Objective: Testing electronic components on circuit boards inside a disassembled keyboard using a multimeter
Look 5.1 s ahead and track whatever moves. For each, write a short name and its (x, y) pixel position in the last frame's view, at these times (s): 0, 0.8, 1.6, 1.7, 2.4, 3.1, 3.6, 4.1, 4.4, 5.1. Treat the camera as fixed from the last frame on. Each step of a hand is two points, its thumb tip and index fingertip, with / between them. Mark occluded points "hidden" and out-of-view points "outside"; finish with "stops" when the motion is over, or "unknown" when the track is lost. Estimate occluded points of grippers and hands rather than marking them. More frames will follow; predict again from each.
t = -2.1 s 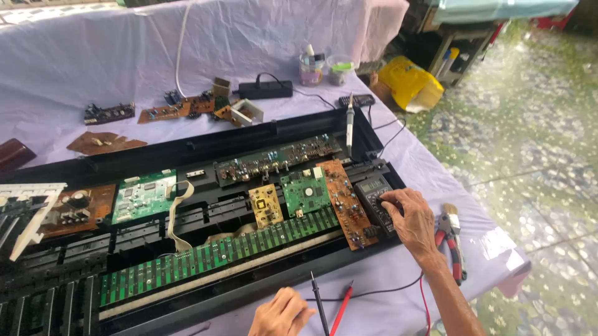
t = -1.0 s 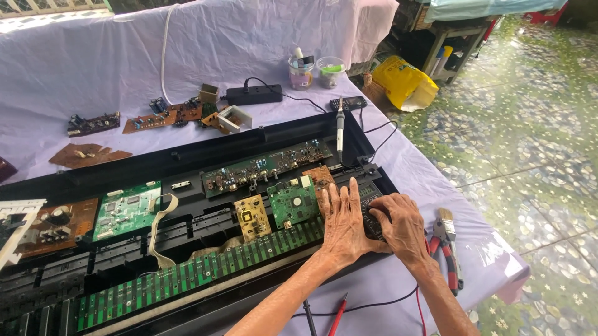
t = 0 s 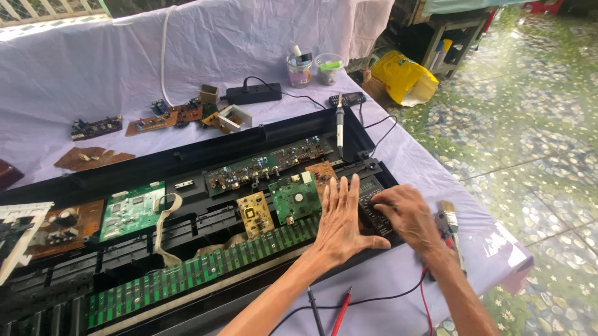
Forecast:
red multimeter probe: (342, 312) (342, 312) (342, 312) (342, 312) (354, 326) (323, 273) (325, 185) (291, 203) (284, 211) (284, 215)
black multimeter probe: (316, 312) (316, 312) (316, 312) (316, 312) (265, 286) (205, 254) (229, 204) (221, 232) (224, 235) (226, 235)
left hand: (391, 251)/(354, 177) (295, 324)/(289, 310) (278, 315)/(285, 313) (278, 315)/(286, 312) (275, 321)/(289, 325) (194, 279)/(214, 257) (213, 215)/(226, 203) (212, 242)/(210, 233) (219, 243)/(216, 237) (217, 243)/(216, 237)
right hand: (376, 206)/(373, 200) (363, 307)/(360, 299) (354, 319)/(349, 312) (344, 322)/(340, 302) outside/(357, 308) (332, 293)/(323, 275) (334, 190)/(324, 184) (298, 208)/(293, 197) (293, 214)/(287, 205) (290, 217)/(285, 210)

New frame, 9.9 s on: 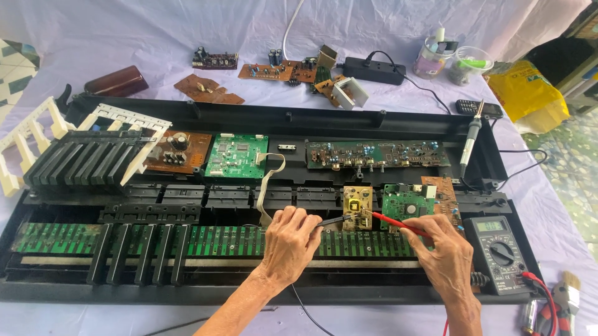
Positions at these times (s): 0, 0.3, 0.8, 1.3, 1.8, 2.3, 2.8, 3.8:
red multimeter probe: (397, 223) (395, 224) (397, 223) (435, 218) (438, 220) (435, 219) stops
black multimeter probe: (329, 221) (329, 221) (330, 222) (360, 223) (363, 205) stops
left hand: (317, 225)/(317, 222) (318, 224)/(317, 222) (318, 225)/(319, 223) (348, 228)/(347, 223) (357, 211)/(354, 205) stops
right hand: (403, 230)/(402, 224) (401, 230)/(401, 224) (407, 231)/(406, 224) (440, 227)/(443, 222) (442, 228)/(444, 223) (442, 226)/(443, 222) stops

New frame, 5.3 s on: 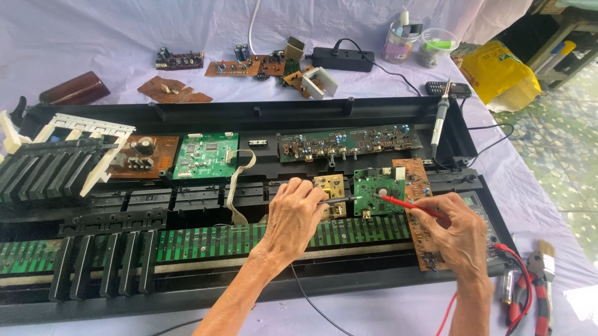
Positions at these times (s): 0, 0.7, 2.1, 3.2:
left hand: (323, 206)/(323, 202) (327, 213)/(324, 206) (329, 212)/(326, 205) (339, 211)/(345, 196)
right hand: (412, 213)/(414, 205) (411, 219)/(410, 218) (422, 216)/(423, 210) unknown

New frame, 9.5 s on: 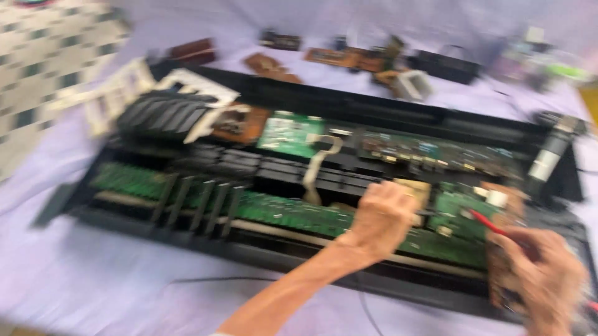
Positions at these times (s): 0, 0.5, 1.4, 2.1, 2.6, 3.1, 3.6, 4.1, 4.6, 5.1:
red multimeter probe: (490, 225) (501, 234) (517, 234) (498, 226) (492, 227) (490, 230) (487, 234) (498, 230) (459, 172) (449, 156)
black multimeter probe: (420, 213) (417, 211) (417, 210) (415, 209) (416, 208) (416, 209) (412, 211) (397, 154) (350, 140) (356, 144)
left hand: (407, 215)/(407, 211) (408, 215)/(404, 210) (402, 214)/(402, 210) (403, 214)/(400, 210) (402, 213)/(401, 210) (402, 212)/(401, 210) (400, 214)/(399, 211) (386, 163)/(379, 163) (341, 149)/(332, 149) (349, 152)/(344, 148)
right hand: (499, 237)/(503, 234) (508, 243)/(511, 239) (519, 243)/(526, 242) (499, 234)/(506, 232) (493, 234)/(500, 231) (494, 238)/(500, 235) (492, 243)/(497, 237) (507, 243)/(509, 239) (468, 181)/(467, 180) (459, 165)/(451, 160)

